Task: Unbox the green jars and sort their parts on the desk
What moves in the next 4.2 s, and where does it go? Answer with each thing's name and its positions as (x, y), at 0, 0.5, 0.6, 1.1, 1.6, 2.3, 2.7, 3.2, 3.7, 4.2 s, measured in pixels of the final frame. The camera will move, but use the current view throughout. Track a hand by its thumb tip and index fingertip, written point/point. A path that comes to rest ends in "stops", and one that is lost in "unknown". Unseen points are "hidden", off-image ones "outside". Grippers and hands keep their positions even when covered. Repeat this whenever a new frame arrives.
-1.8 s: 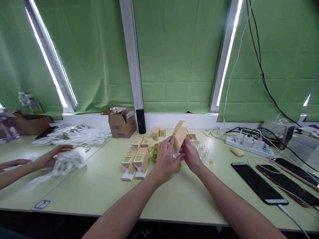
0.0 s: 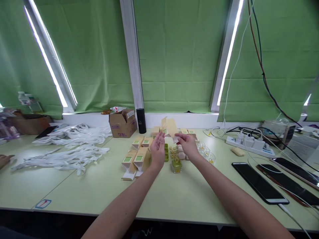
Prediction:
tan carton with green label: (169, 127) (175, 134) stops
green square jar cap: (176, 163) (176, 163) (176, 163) (176, 163) (176, 163) (178, 162) (175, 144) (176, 145) (177, 150) (175, 147)
clear square jar body: (177, 169) (177, 169) (177, 169) (177, 169) (177, 169) (178, 168) (178, 147) (178, 149) (179, 151) (180, 153)
left hand: (164, 137)/(162, 132) (164, 138)/(163, 133) (164, 139)/(163, 134) (166, 141)/(167, 136) (165, 142)/(167, 137) (180, 172)/(180, 162) (176, 148)/(174, 140) (173, 147)/(174, 141) (173, 150)/(177, 144) (171, 146)/(173, 143)
right hand: (175, 137)/(174, 135) (178, 129)/(180, 128) (180, 133)/(179, 132) (171, 141)/(171, 138) (174, 139)/(177, 138) (186, 146)/(182, 143) (181, 147)/(179, 143) (177, 152)/(179, 141) (176, 156)/(176, 145) (177, 155)/(178, 145)

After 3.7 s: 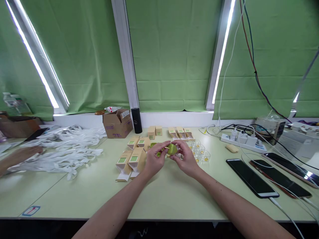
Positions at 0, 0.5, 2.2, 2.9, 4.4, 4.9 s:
green square jar cap: (172, 149) (169, 147) (158, 143) (162, 145) (168, 143) (168, 149)
clear square jar body: (174, 150) (175, 153) (197, 165) hidden (195, 169) (195, 169)
white inner jar pot: hidden (174, 151) (162, 141) (167, 145) (171, 147) (173, 150)
left hand: (168, 149)/(172, 143) (165, 146)/(168, 142) (159, 142)/(159, 142) (162, 141)/(162, 144) (169, 146)/(165, 142) (171, 145)/(169, 147)
right hand: (171, 156)/(171, 144) (172, 154)/(173, 144) (202, 164)/(201, 171) (183, 152)/(177, 142) (170, 152)/(171, 149) (174, 152)/(172, 146)

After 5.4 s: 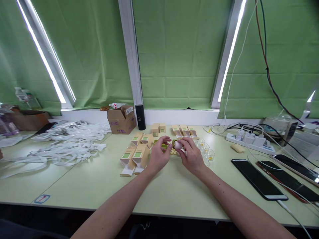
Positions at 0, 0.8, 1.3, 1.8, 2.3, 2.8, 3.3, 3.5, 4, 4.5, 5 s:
green square jar cap: (173, 144) (171, 147) (172, 146) (173, 145) (174, 145) (171, 140) stops
white inner jar pot: (178, 145) (176, 148) (176, 146) (177, 146) (180, 144) (187, 138) (186, 138) (184, 141) (185, 147) (183, 156) (182, 159)
left hand: (174, 145)/(172, 139) (173, 148)/(175, 142) (173, 148)/(176, 144) (173, 146)/(175, 142) (177, 149)/(176, 141) (171, 143)/(168, 135) (168, 140)/(165, 134) (167, 141)/(165, 134) (168, 141)/(166, 134) (169, 142)/(166, 134) (169, 144)/(167, 135)
right hand: (179, 148)/(177, 142) (177, 150)/(174, 143) (178, 149)/(174, 143) (178, 148)/(175, 142) (179, 146)/(178, 142) (191, 135)/(185, 137) (186, 139)/(185, 135) (181, 144)/(182, 136) (189, 151)/(184, 145) (189, 158)/(184, 157) (187, 159)/(181, 155)

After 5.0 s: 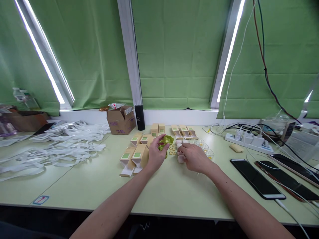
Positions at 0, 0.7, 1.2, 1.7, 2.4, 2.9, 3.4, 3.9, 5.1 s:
green square jar cap: (168, 140) (169, 139) (173, 145) (177, 145) (178, 146) (177, 147) (177, 148) (175, 148) (174, 151)
small gold ring: hidden (169, 139) (172, 148) (172, 148) (173, 147) (173, 148) (173, 148) hidden hidden
left hand: (169, 144)/(166, 135) (171, 144)/(166, 136) (169, 142)/(172, 153) (175, 147)/(176, 159) (173, 147)/(174, 144) (173, 147)/(173, 147) (174, 149)/(173, 151) (175, 147)/(173, 137) (176, 154)/(179, 146)
right hand: (187, 159)/(180, 155) (179, 152)/(174, 142) (175, 155)/(174, 139) (177, 152)/(175, 139) (176, 151)/(175, 141) (176, 152)/(175, 141) (176, 153)/(173, 142) (176, 153)/(173, 140) (180, 149)/(177, 150)

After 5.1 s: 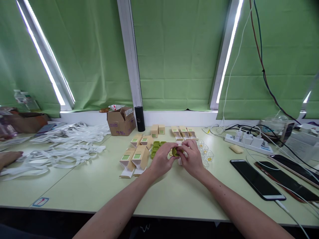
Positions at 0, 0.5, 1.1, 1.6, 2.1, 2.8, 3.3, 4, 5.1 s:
green square jar cap: (174, 152) (169, 146) (165, 143) (167, 144) (165, 156) (163, 162) stops
small gold ring: hidden (179, 149) (174, 156) (175, 158) stops
left hand: (176, 155)/(179, 147) (169, 150)/(171, 141) (166, 147)/(166, 137) (169, 149)/(167, 141) (166, 161)/(166, 153) (166, 167)/(163, 160) (165, 168)/(163, 159) (161, 155)/(160, 152) (160, 132)/(159, 128)
right hand: (180, 150)/(177, 151) (181, 148)/(178, 150) (177, 158)/(175, 160) (182, 152)/(180, 155) (179, 160)/(178, 157) (178, 159)/(178, 162) (184, 164)/(182, 158) (185, 162)/(183, 155) (169, 184)/(174, 185)

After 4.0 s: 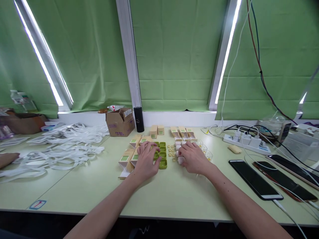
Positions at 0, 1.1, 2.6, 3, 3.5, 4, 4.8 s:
tan carton with green label: (161, 131) (161, 131) (169, 126) (176, 143) (175, 141) (175, 144) (173, 144)
left hand: (160, 156)/(159, 153) (159, 133)/(158, 129) (169, 126)/(163, 121) (174, 139)/(167, 136) (178, 148)/(173, 140) (173, 151)/(171, 140) (170, 151)/(172, 142)
right hand: (184, 163)/(182, 156) (168, 185)/(173, 186) (176, 154)/(175, 147) (172, 151)/(180, 136) (182, 146)/(182, 138) (181, 147)/(179, 139) (180, 148)/(180, 140)

